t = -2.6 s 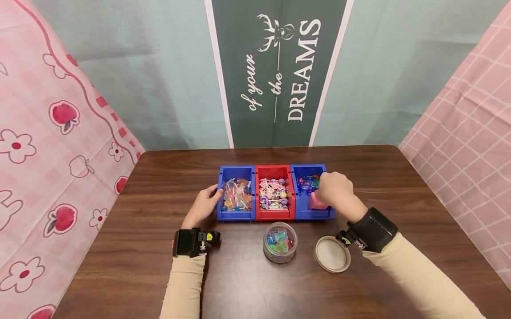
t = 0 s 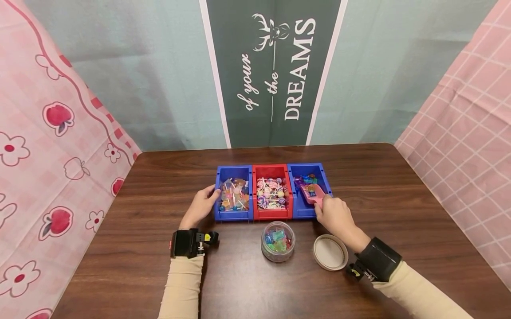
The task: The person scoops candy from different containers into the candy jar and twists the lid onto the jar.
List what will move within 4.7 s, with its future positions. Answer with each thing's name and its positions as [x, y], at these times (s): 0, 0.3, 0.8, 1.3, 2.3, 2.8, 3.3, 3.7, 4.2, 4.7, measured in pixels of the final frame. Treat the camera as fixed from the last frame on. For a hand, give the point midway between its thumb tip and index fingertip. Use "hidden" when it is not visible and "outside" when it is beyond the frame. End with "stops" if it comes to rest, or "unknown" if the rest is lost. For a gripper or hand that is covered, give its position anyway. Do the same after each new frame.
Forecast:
pink plastic scoop: [315, 194] [315, 194] [316, 196] [317, 197] [318, 204] [311, 224] [309, 232] [309, 233] [307, 231] [305, 230]
right hand: [328, 209] [329, 210] [332, 211] [333, 209] [339, 218] [333, 234] [330, 238] [329, 238] [329, 237] [325, 235]

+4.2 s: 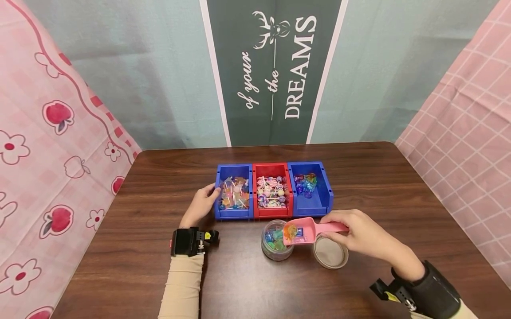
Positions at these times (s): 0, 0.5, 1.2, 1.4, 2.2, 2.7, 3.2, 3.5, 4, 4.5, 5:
pink plastic scoop: [307, 230] [305, 229] [307, 230] [308, 231] [315, 218] [321, 204] [320, 198] [318, 199] [315, 201] [314, 199] [313, 192]
right hand: [329, 236] [325, 234] [330, 235] [331, 236] [336, 226] [340, 212] [338, 206] [337, 204] [333, 202] [332, 201] [329, 199]

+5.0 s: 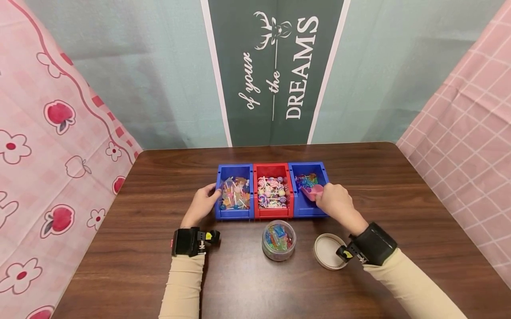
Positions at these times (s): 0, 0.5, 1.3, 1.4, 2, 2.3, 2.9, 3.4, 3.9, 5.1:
right hand: [330, 200] [324, 198] [324, 201] [325, 201] [324, 199] [323, 198] [327, 200] [329, 202] [330, 199] [336, 214]

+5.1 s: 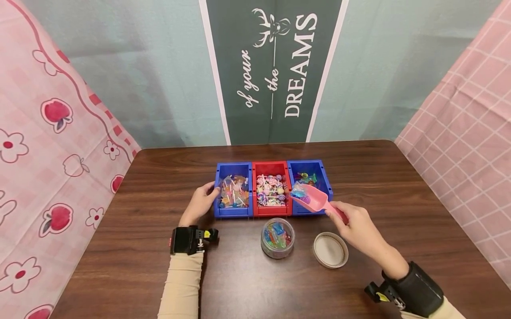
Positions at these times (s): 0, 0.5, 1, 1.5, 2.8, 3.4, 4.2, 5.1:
pink plastic scoop: [315, 199] [312, 223] [312, 230] [311, 229] [306, 222] [311, 218] [321, 199] [317, 191]
right hand: [335, 212] [334, 231] [334, 238] [331, 238] [322, 228] [329, 225] [342, 205] [335, 198]

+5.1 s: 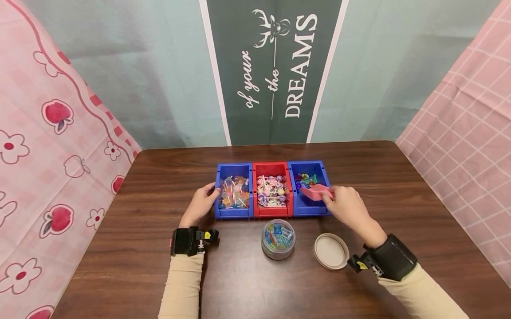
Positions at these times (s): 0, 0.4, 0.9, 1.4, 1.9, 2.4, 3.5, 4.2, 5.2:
pink plastic scoop: [318, 192] [315, 193] [312, 190] [310, 187] [309, 187] [309, 184] [312, 184] [314, 186] [321, 190]
right hand: [335, 199] [332, 200] [327, 200] [321, 200] [320, 199] [319, 197] [324, 200] [328, 199] [340, 203]

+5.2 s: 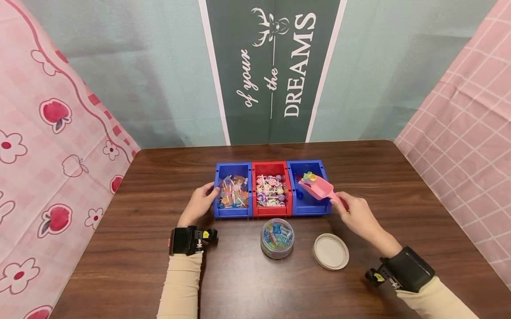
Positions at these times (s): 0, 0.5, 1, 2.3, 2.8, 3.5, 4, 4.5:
pink plastic scoop: [320, 189] [323, 197] [319, 205] [301, 228] [300, 227] [302, 227] [295, 229] [297, 228]
right hand: [339, 202] [343, 208] [340, 216] [321, 234] [320, 232] [324, 233] [314, 236] [318, 236]

